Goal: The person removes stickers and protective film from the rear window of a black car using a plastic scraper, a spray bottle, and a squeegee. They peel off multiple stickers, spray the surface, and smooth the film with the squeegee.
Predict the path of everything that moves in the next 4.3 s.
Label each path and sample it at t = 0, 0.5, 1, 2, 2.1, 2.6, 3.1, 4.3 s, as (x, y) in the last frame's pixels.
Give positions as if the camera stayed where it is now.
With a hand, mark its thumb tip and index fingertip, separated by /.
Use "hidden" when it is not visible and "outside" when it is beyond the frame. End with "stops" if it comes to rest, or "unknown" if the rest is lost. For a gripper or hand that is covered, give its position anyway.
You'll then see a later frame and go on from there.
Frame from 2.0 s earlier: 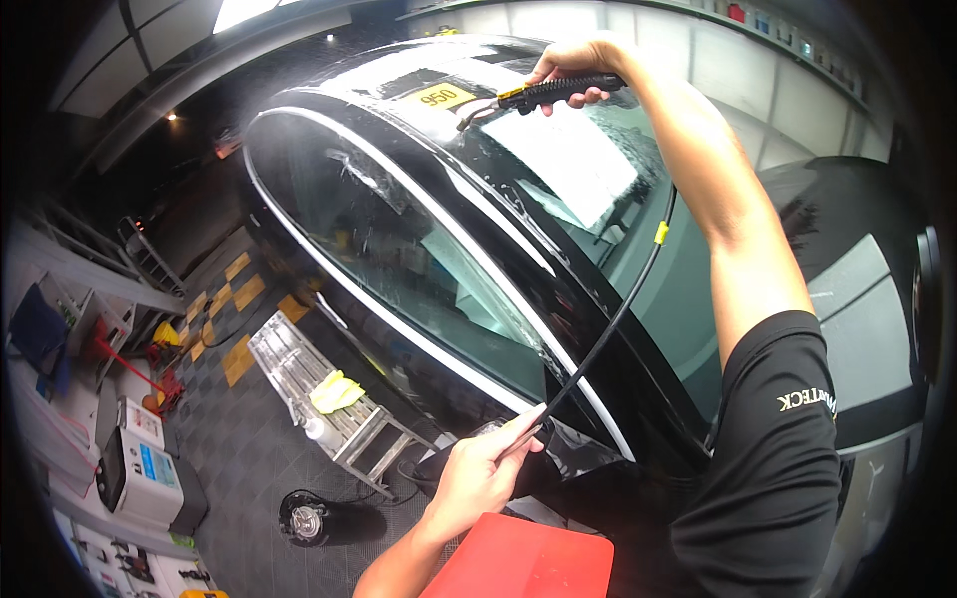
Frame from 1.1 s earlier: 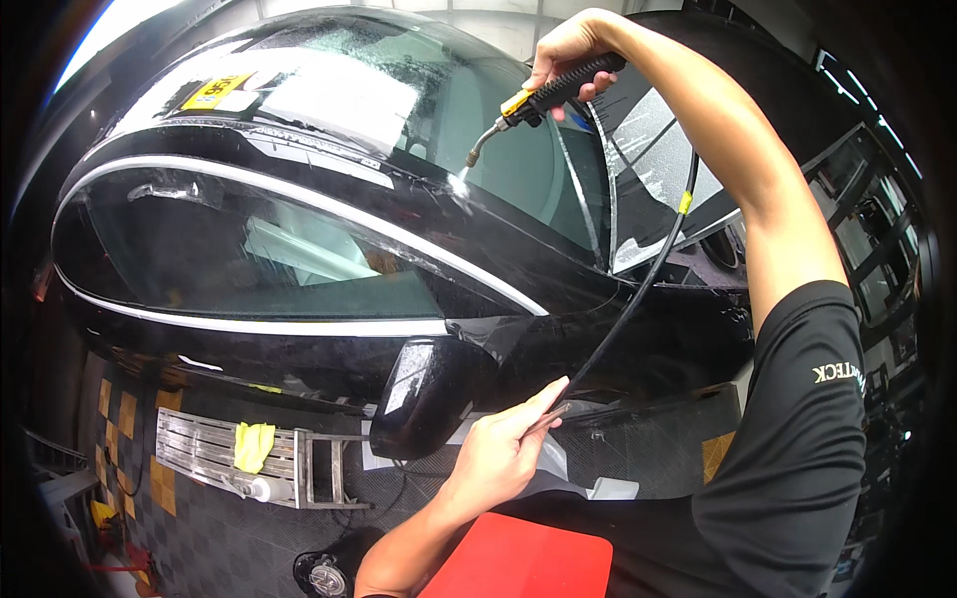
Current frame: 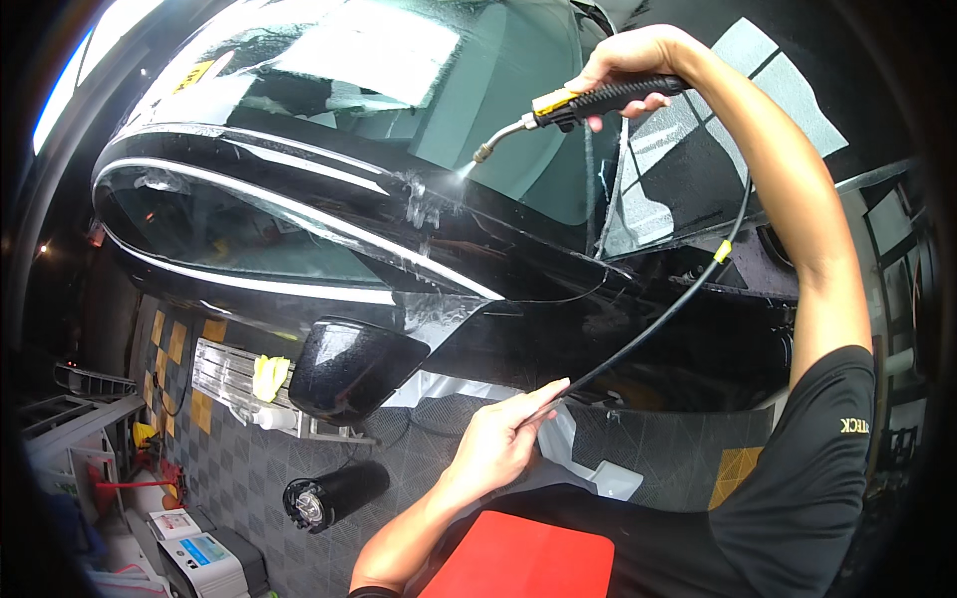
black and yellow spray wand with hose: (574, 106) (659, 184) (612, 169) (595, 144) (609, 178) (577, 149) (356, 51) (686, 271)
slim silver utility knife: (541, 411) (585, 423) (557, 426) (512, 450) (518, 449) (517, 441) hidden (534, 221)
left hand: (541, 415)/(563, 380) (579, 425)/(605, 401) (552, 429)/(577, 402) (522, 448)/(537, 430) (531, 450)/(546, 432) (529, 443)/(543, 425) (483, 424)/(485, 397) (523, 243)/(519, 221)
right hand: (570, 92)/(601, 126) (654, 173)/(681, 198) (606, 158)/(623, 183) (596, 124)/(622, 176) (606, 160)/(637, 198) (575, 139)/(610, 173) (321, 50)/(372, 54) (698, 262)/(688, 304)

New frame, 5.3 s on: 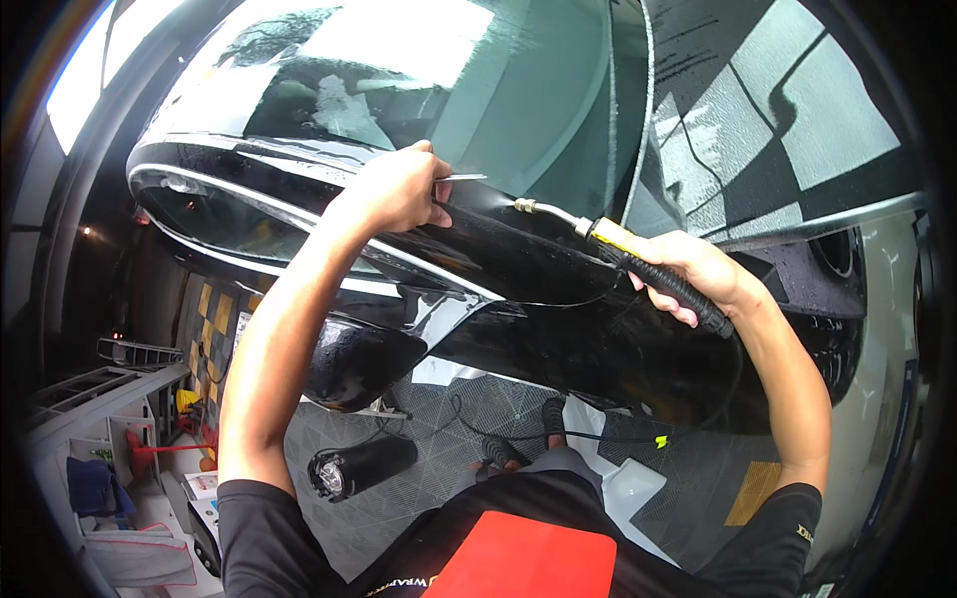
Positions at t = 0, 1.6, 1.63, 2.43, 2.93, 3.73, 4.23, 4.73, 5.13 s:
black and yellow spray wand with hose: (628, 254) (591, 144) (586, 141) (585, 123) (679, 210) (747, 322) (773, 404) (580, 532) (497, 568)
slim silver utility knife: (459, 178) (354, 150) (354, 149) hidden hidden (696, 344) (740, 371) (533, 560) outside
left hand: (444, 227)/(431, 197) (366, 208)/(344, 172) (368, 206)/(344, 171) (323, 119)/(289, 152) (527, 209)/(467, 227) (712, 344)/(667, 345) (737, 388)/(714, 375) (550, 563)/(548, 558) outside/(505, 596)
right hand: (638, 244)/(644, 287) (623, 201)/(630, 254) (621, 196)/(627, 252) (636, 201)/(644, 256) (734, 294)/(733, 336) (775, 398)/(783, 418) (786, 466)/(773, 474) (597, 576)/(601, 550) outside/(526, 596)

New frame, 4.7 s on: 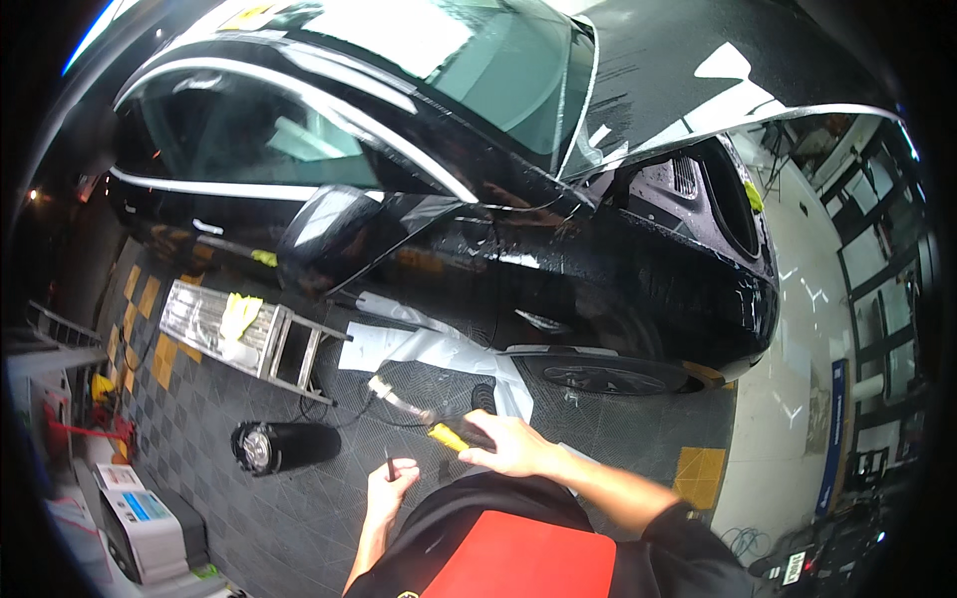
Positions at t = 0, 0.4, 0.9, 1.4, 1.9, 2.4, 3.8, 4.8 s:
black and yellow spray wand with hose: (453, 435) (360, 489) (546, 372) (420, 423) (284, 397) (305, 395) (246, 330) (246, 330)
slim silver utility knife: (390, 466) (341, 544) (375, 462) (351, 377) (209, 339) (225, 347) (180, 497) (126, 219)
left hand: (415, 473)/(413, 466) (347, 537)/(352, 512) (385, 456)/(409, 460) (384, 381)/(371, 381) (215, 344)/(239, 344) (230, 339)/(245, 341) (177, 492)/(185, 490) (101, 290)/(101, 285)
right hand: (465, 457)/(468, 424) (360, 532)/(378, 510) (536, 386)/(526, 401) (394, 427)/(409, 399) (240, 394)/(266, 372) (259, 383)/(266, 344) (255, 407)/(254, 407) (125, 224)/(128, 219)

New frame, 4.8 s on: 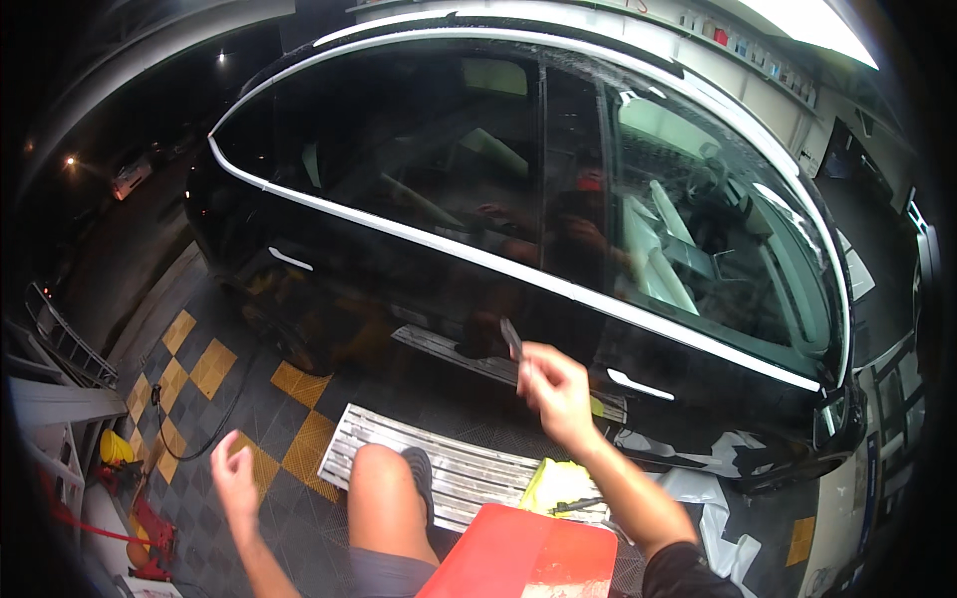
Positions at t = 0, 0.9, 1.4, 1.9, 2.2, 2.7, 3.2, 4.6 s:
slim silver utility knife: (513, 342) (522, 9) (456, 15) (479, 19) (493, 23) (493, 23) (480, 21) (480, 8)
left hand: (242, 446)/(233, 428) (388, 19)/(391, 18) (396, 29)/(398, 22) (328, 39)/(327, 44) (278, 64)/(279, 67) (314, 52)/(321, 51) (245, 96)/(246, 95) (389, 25)/(399, 21)
right hand: (521, 360)/(511, 344) (536, 13)/(533, 14) (470, 16)/(468, 15) (488, 16)/(484, 17) (499, 20)/(497, 24) (500, 19)/(498, 22) (490, 18)/(488, 19) (485, 8)/(481, 5)

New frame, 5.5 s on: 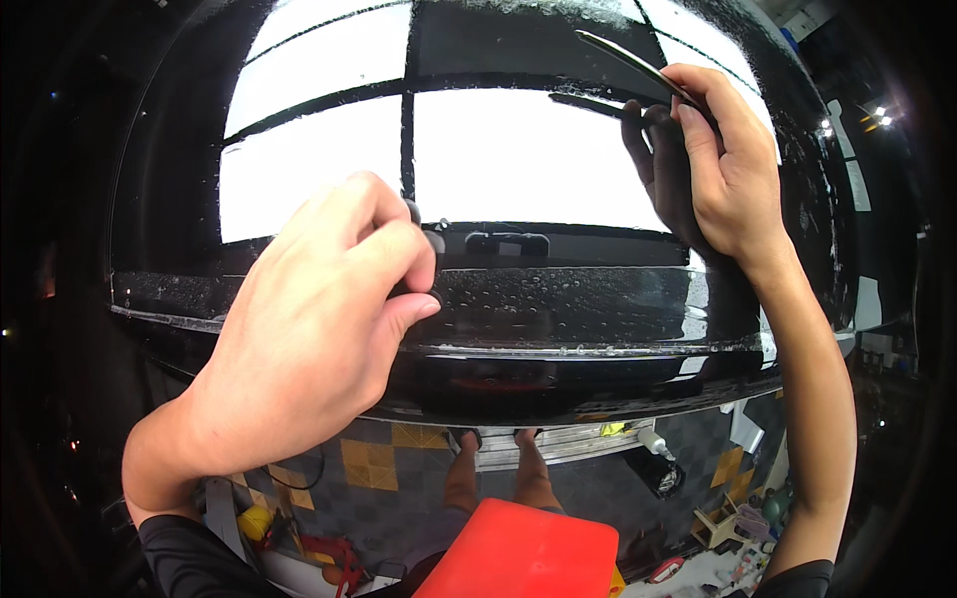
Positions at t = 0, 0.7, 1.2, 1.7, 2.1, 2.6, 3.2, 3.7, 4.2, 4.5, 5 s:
slim silver utility knife: (643, 67) (626, 72) (631, 74) (630, 71) (647, 53) (582, 332) (530, 355) (531, 362) (525, 362) (518, 364) (537, 360)
clear protective film strip: (516, 306) (518, 311) (520, 348) (527, 354) (516, 304) (504, 255) (500, 310) (500, 320) (499, 331) (497, 324) (495, 316)
left hand: (409, 304)/(417, 257) (432, 342)/(430, 322) (435, 354)/(433, 340) (444, 345)/(441, 318) (433, 325)/(426, 303) (426, 294)/(405, 273) (425, 319)/(409, 279) unknown
right hand: (689, 106)/(664, 75) (679, 109)/(656, 75) (685, 110)/(658, 81) (690, 108)/(659, 77) (696, 99)/(662, 54) (649, 362)/(634, 335) (607, 372)/(581, 342) (605, 382)/(578, 347) (602, 382)/(570, 344) (586, 401)/(550, 359) (613, 382)/(583, 348)

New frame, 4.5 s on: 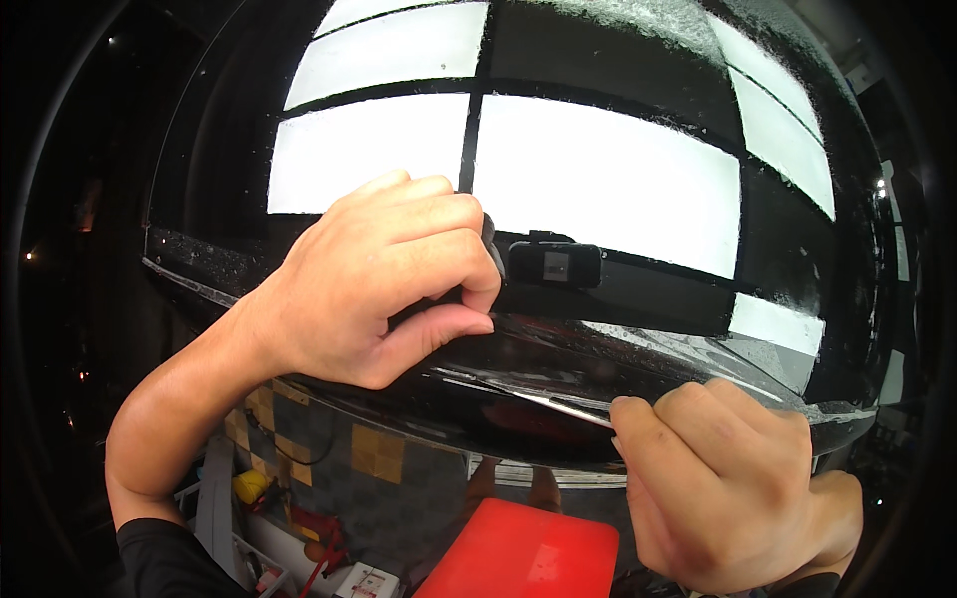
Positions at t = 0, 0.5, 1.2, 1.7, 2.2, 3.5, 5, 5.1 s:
slim silver utility knife: (573, 411) (591, 409) (641, 416) (673, 419) (692, 420) (761, 433) (773, 425) (773, 425)
clear protective film strip: (544, 351) (547, 350) (571, 348) (589, 351) (599, 354) (648, 363) (743, 385) (743, 385)
left hand: (470, 323)/(456, 307) (468, 318)/(451, 305) (458, 311)/(444, 304) (456, 309)/(441, 307) (449, 308)/(437, 302) (460, 312)/(408, 288) (694, 377)/(706, 365) (695, 377)/(706, 365)
right hand: (632, 459)/(609, 414) (660, 441)/(644, 407) (704, 442)/(693, 417) (727, 442)/(721, 416) (746, 445)/(740, 421) (806, 457)/(806, 429) stops

